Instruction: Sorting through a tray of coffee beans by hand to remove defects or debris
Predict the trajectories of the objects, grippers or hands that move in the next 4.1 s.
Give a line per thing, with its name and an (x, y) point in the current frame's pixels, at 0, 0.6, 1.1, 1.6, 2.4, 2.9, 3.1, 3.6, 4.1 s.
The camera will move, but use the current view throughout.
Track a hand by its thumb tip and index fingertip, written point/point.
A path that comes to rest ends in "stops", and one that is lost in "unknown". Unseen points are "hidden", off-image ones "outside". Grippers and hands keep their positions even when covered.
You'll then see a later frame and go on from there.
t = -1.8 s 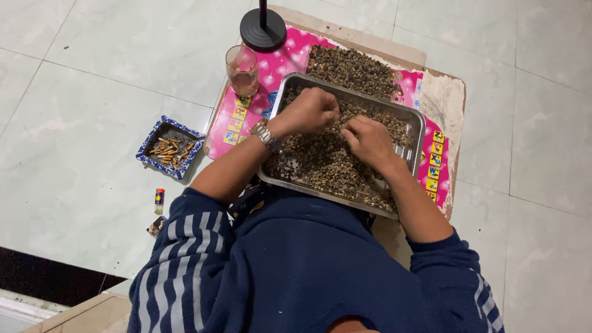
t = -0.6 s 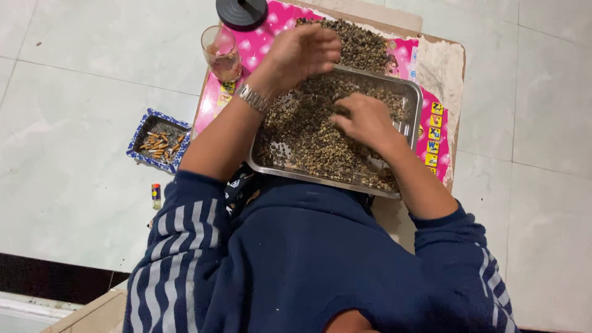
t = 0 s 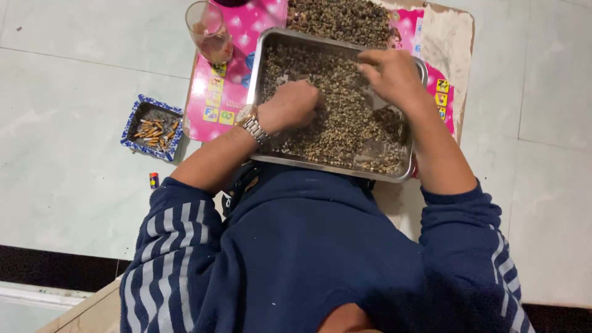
left hand: (307, 107)/(314, 106) (282, 99)/(281, 90) (306, 119)/(311, 109) (315, 133)/(314, 134) (321, 104)/(316, 100) (320, 91)/(322, 94) (323, 91)/(321, 93) (318, 85)/(316, 84) (331, 74)/(328, 75)
right hand: (363, 65)/(358, 59) (350, 110)/(351, 95) (342, 129)/(343, 101) (344, 127)/(344, 126) (343, 88)/(344, 89) (336, 103)/(336, 93) (336, 100)/(336, 97) (335, 93)/(347, 98) (340, 87)/(340, 81)

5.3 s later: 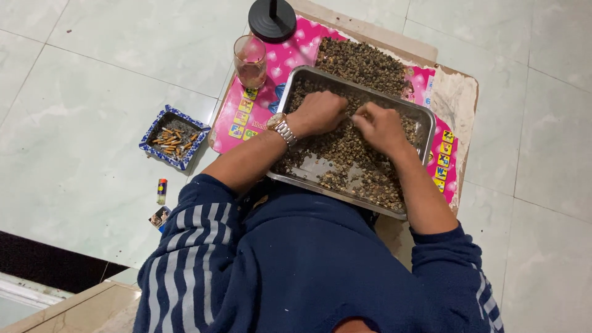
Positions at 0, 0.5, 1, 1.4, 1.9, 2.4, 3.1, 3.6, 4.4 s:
left hand: (340, 115)/(338, 114) (338, 119)/(336, 117) (337, 118)/(333, 113) (349, 105)/(342, 106) (351, 125)/(346, 117) (347, 111)/(343, 112) (345, 100)/(346, 107) (336, 120)/(334, 119) (343, 113)/(334, 110)
right hand: (356, 120)/(361, 119) (353, 125)/(357, 125) (352, 129)/(355, 121) (356, 122)/(360, 123) (377, 103)/(372, 112) (367, 109)/(361, 109) (358, 117)/(361, 119) (358, 121)/(360, 116) (371, 103)/(368, 113)

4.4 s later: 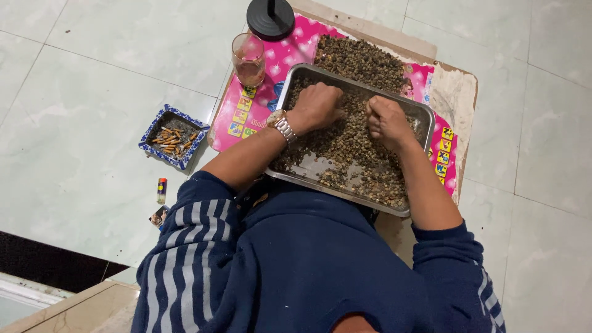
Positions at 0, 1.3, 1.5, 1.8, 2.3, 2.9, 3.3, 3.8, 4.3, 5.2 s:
left hand: (342, 112)/(333, 108) (341, 104)/(336, 114) (344, 101)/(344, 114) (339, 98)/(347, 103) (381, 39)/(374, 43) (336, 127)/(333, 113) (328, 111)/(329, 120) (321, 119)/(325, 123) (318, 139)/(315, 138) (319, 121)/(326, 121)
right hand: (370, 100)/(367, 111) (357, 123)/(356, 121) (364, 113)/(363, 114) (359, 118)/(356, 111) (428, 27)/(401, 46) (347, 133)/(353, 117) (354, 126)/(350, 125) (361, 132)/(355, 132) (350, 143)/(351, 141) (361, 131)/(349, 128)

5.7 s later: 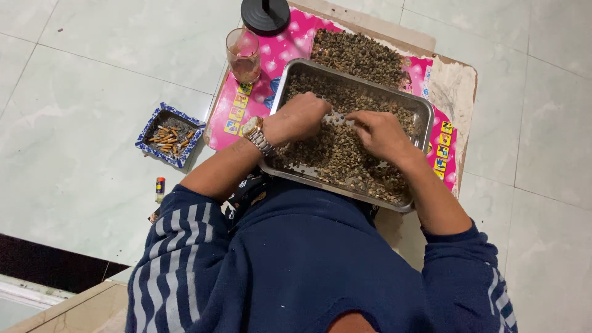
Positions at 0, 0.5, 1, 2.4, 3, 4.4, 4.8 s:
left hand: (317, 114)/(324, 114) (351, 46)/(354, 47) (325, 95)/(323, 101) (334, 87)/(341, 91) (334, 100)/(338, 97) (330, 98)/(331, 103) (347, 65)/(348, 70)
right hand: (357, 126)/(348, 118) (351, 130)/(346, 126) (378, 97)/(369, 92) (371, 100)/(365, 94) (354, 104)/(356, 101) (361, 110)/(353, 107) (362, 110)/(355, 105)

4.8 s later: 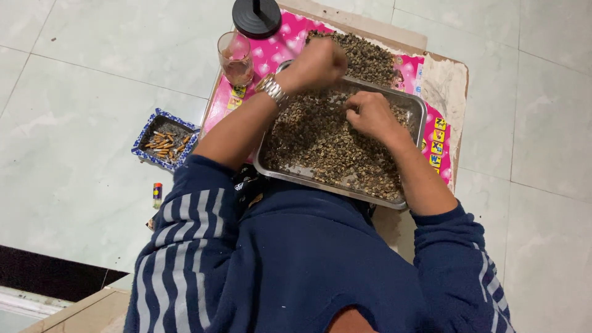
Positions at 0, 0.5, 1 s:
left hand: (338, 69)/(339, 75) (326, 115)/(322, 109) (333, 109)/(332, 109)
right hand: (354, 113)/(347, 108) (352, 125)/(355, 118) (345, 120)/(349, 118)

